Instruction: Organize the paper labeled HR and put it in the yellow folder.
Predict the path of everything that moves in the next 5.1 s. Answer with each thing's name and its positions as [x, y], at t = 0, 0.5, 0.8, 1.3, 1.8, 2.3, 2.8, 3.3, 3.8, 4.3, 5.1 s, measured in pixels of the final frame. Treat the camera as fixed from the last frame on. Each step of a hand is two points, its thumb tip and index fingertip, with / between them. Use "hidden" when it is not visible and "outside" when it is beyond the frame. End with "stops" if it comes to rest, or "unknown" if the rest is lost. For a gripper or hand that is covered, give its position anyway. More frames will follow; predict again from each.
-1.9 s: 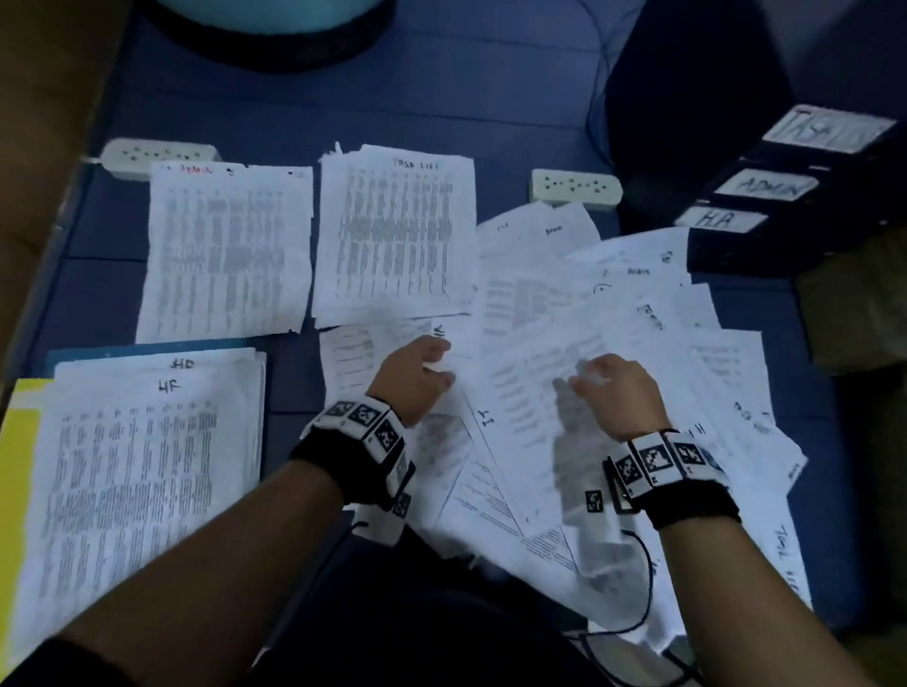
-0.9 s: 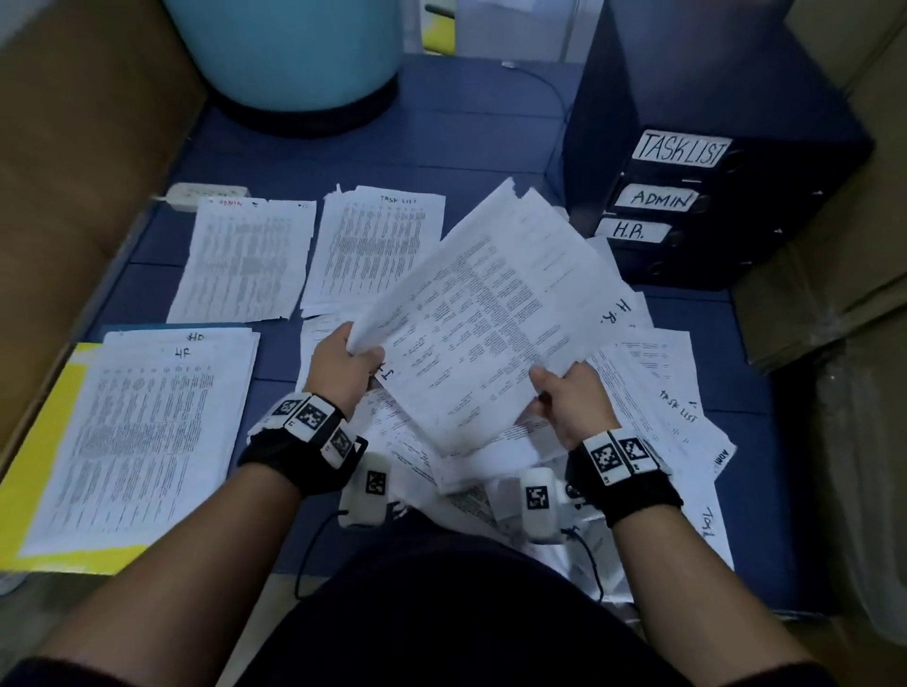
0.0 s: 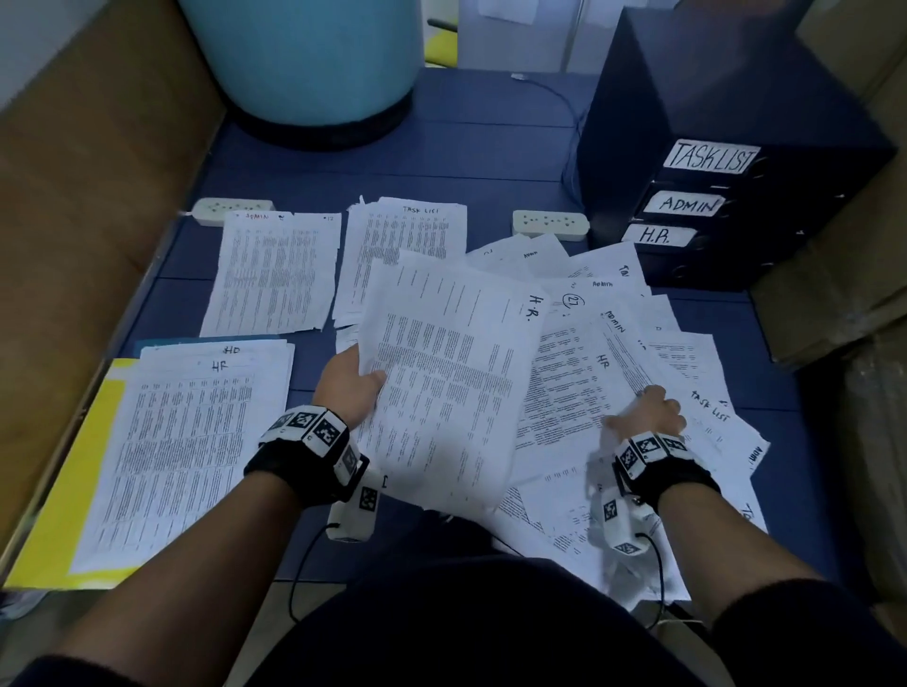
printed sheets marked H.R. and IT: [446, 385] [458, 376] [464, 377] [494, 363] [366, 366] [204, 440] [191, 439] stops
printed sheet marked HR: [570, 397] [582, 377] [594, 362] hidden hidden hidden hidden hidden hidden hidden hidden
printed sheet marked HR: hidden hidden hidden hidden [542, 392] [542, 392] [542, 392] [542, 392] [539, 388] [467, 380] [395, 397]
printed sheet marked Admin: hidden hidden hidden hidden hidden hidden hidden hidden hidden [584, 416] [536, 379]
left hand: [380, 367]/[388, 351] [390, 359]/[398, 341] [398, 350]/[407, 340] [419, 334]/[424, 324] [286, 385]/[282, 372] [92, 465]/[76, 448] [232, 400]/[242, 381] [474, 398]/[483, 379] [469, 383]/[460, 340] [405, 352]/[410, 349] [329, 386]/[334, 377]
right hand: [608, 424]/[649, 403] [663, 390]/[649, 392] [687, 352]/[671, 346] [643, 289]/[634, 286] [426, 349]/[425, 347] [268, 424]/[274, 424] [342, 404]/[353, 413] [595, 422]/[620, 420] [643, 380]/[637, 380] [619, 390]/[641, 388] [582, 399]/[583, 400]

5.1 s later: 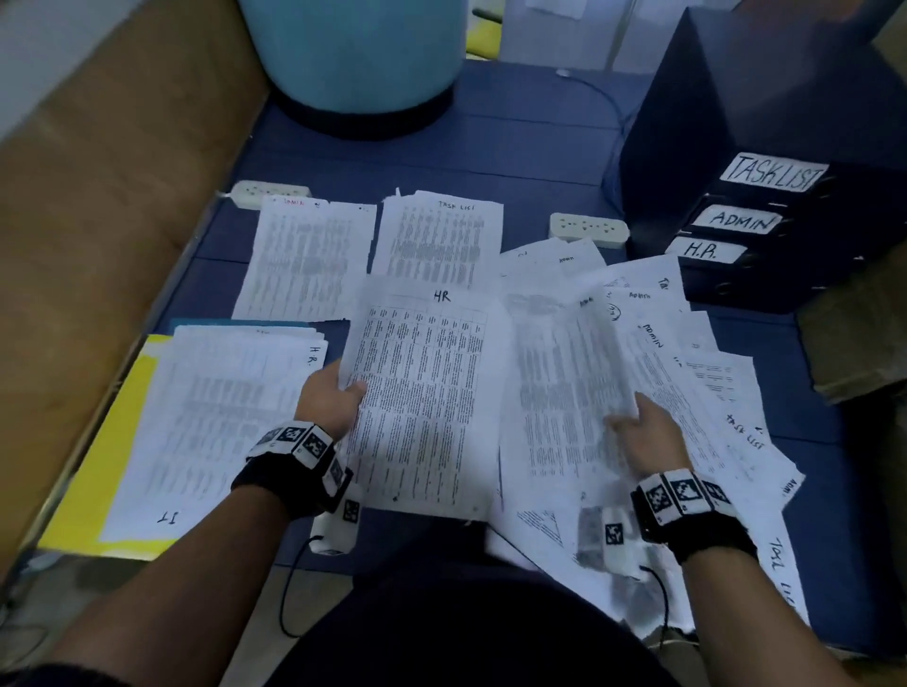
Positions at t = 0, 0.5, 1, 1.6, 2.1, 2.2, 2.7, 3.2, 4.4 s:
printed sheet marked HR: [422, 397] [230, 431] [214, 428] stops
printed sheet marked Admin: [567, 390] [455, 338] [417, 307] [289, 245] [278, 235] [281, 236] [265, 241] [272, 247] [272, 247]
paper stack marked Task List: [439, 248] [439, 248] [439, 248] [439, 248] [439, 248] [414, 228] [406, 234] [399, 238] [399, 238]
printed sheet marked ADMIN in capitals: [666, 390] [666, 390] [666, 390] [666, 390] [666, 390] [666, 390] [666, 390] [666, 390] [616, 429]
left hand: [358, 381]/[363, 372] [161, 423]/[152, 412] [264, 351]/[251, 326] [223, 299]/[193, 275] [260, 305]/[260, 281] [282, 305]/[284, 282] [266, 311]/[265, 296] [319, 294]/[326, 278] [641, 427]/[595, 378]
right hand: [612, 414]/[614, 415] [503, 359]/[498, 362] [458, 336]/[450, 323] [350, 290]/[343, 285] [316, 265]/[349, 253] [336, 295]/[366, 260] [382, 297]/[366, 286] [395, 306]/[401, 298] [598, 496]/[612, 460]

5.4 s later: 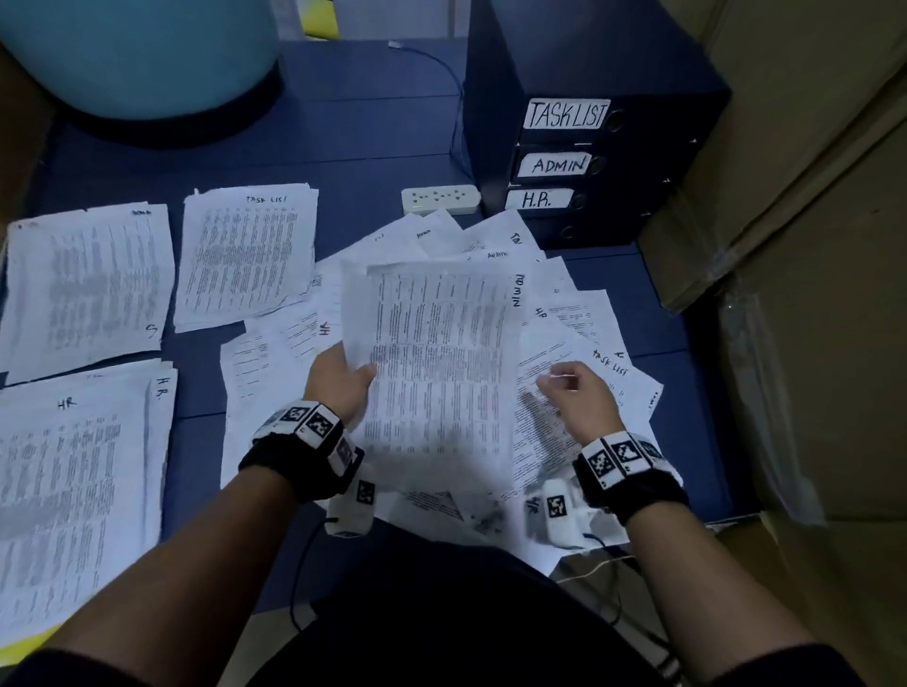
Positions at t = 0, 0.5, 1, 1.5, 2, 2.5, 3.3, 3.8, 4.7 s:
printed sheet marked ADMIN in capitals: [432, 375] [405, 394] [447, 394] [284, 383] [115, 497] [57, 431] [121, 290] [86, 287] [86, 287]
printed sheet marked HR: [553, 418] [538, 417] [480, 313] [255, 322] [160, 350] [140, 337] [242, 343] [141, 330] [33, 512]
left hand: [371, 361]/[368, 353] [337, 383]/[335, 375] [356, 368]/[357, 362] [147, 388]/[158, 366] outside outside [12, 296]/[11, 275] [86, 340]/[76, 306] [48, 459]/[48, 427]
right hand: [537, 378]/[546, 375] [587, 422]/[602, 407] [548, 317]/[540, 322] [323, 390]/[339, 403] [276, 363]/[282, 381] [255, 348]/[271, 381] [303, 365]/[306, 391] [219, 341]/[227, 360] [192, 441]/[213, 446]

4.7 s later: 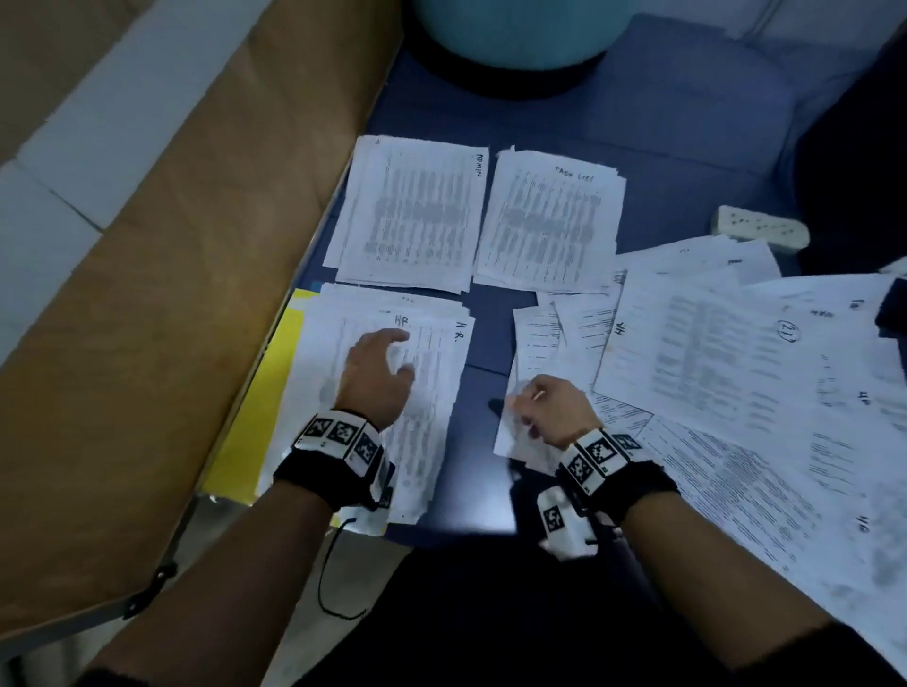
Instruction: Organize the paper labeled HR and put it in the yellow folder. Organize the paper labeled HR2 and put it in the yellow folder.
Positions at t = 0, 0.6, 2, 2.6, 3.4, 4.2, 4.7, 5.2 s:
HR sheet with circled 27: [709, 361] [695, 358] [703, 359] outside [486, 377] [352, 392] stops
printed sheet marked HR: hidden hidden hidden hidden [751, 485] [751, 485] [745, 496] [818, 505]
left hand: [406, 365]/[406, 337] [641, 393]/[634, 356] [675, 323]/[659, 306] [572, 325]/[589, 309] [414, 384]/[408, 356] [433, 358]/[431, 319] [655, 451]/[657, 418] [725, 432]/[741, 373]
right hand: [507, 395]/[525, 407] [789, 429]/[816, 431] [822, 400]/[820, 374] outside [558, 405]/[553, 407] [621, 415]/[620, 424] [810, 538]/[839, 544] [902, 494]/[900, 494]

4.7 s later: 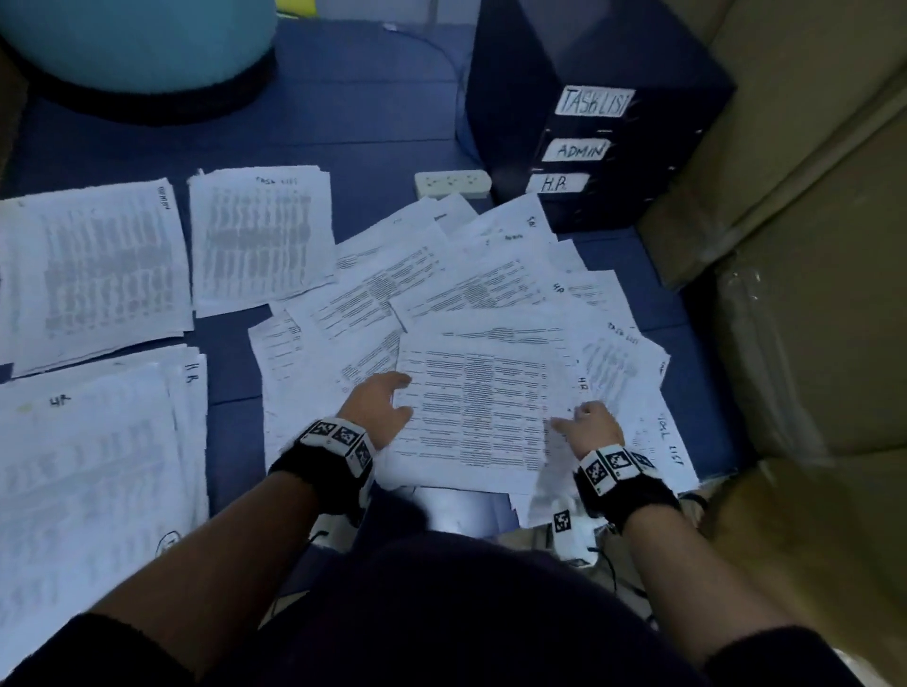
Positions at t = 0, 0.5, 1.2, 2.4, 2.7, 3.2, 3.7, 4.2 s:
printed sheet marked HR: [482, 411] [498, 396] [420, 363] [463, 368] [435, 327] [320, 349] [128, 477] [108, 502]
left hand: [408, 407]/[408, 377] [437, 368]/[434, 313] [350, 344]/[352, 347] [399, 319]/[402, 307] [358, 311]/[358, 299] [230, 350]/[219, 333] [16, 511]/outside [50, 548]/[22, 526]
right hand: [550, 419]/[575, 412] [565, 357]/[566, 358] [540, 406]/[603, 380] [573, 290]/[561, 298] [585, 234]/[573, 239] [372, 338]/[386, 319] [190, 433]/[190, 431] [185, 453]/[191, 455]

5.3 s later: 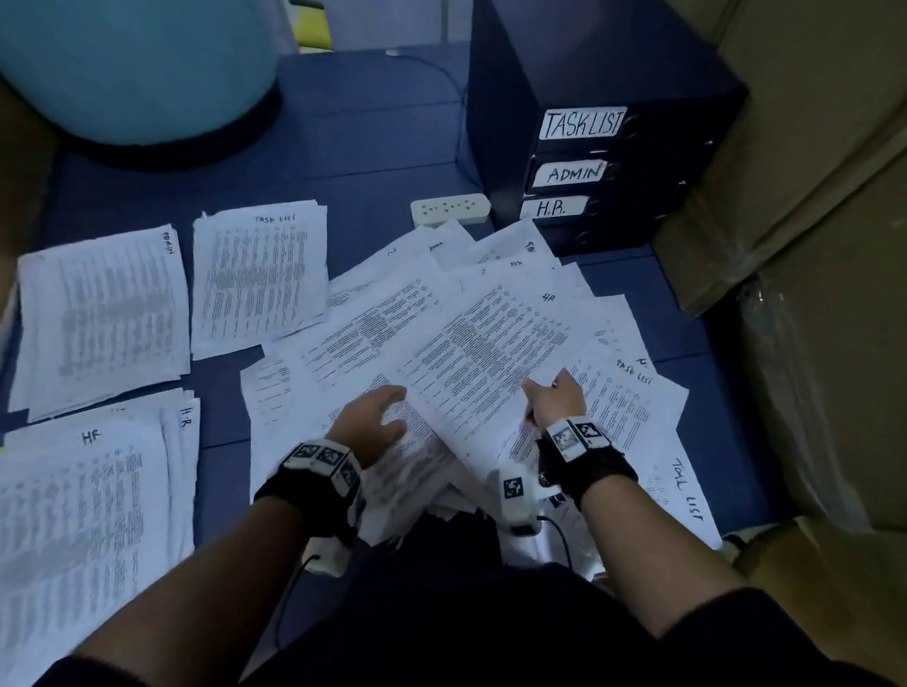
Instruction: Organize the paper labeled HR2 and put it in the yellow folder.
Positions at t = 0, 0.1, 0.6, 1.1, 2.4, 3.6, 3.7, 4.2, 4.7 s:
printed sheet marked HR: [482, 361] [482, 360] [433, 366] [445, 347] [243, 461] [67, 553] stops
printed table sheet: [404, 460] [404, 460] [365, 420] [322, 375] hidden hidden hidden hidden hidden
printed sheet marked HR2: hidden hidden hidden hidden [288, 482] [288, 482] [288, 482] [380, 443] [313, 433]
left hand: [404, 419]/[403, 387] [385, 406]/[379, 371] [348, 378]/[358, 359] [282, 373]/[297, 375] [134, 509]/[125, 487] [276, 437]/[284, 412] [317, 429]/[321, 403] [348, 440]/[322, 387] [281, 404]/[286, 393]
right hand: [531, 378]/[536, 385] [533, 374]/[537, 379] [496, 369]/[489, 365] [497, 346]/[507, 340] [270, 431]/[286, 410] [425, 435]/[432, 440] [457, 427]/[468, 432] [471, 425]/[489, 424] [454, 415]/[478, 405]

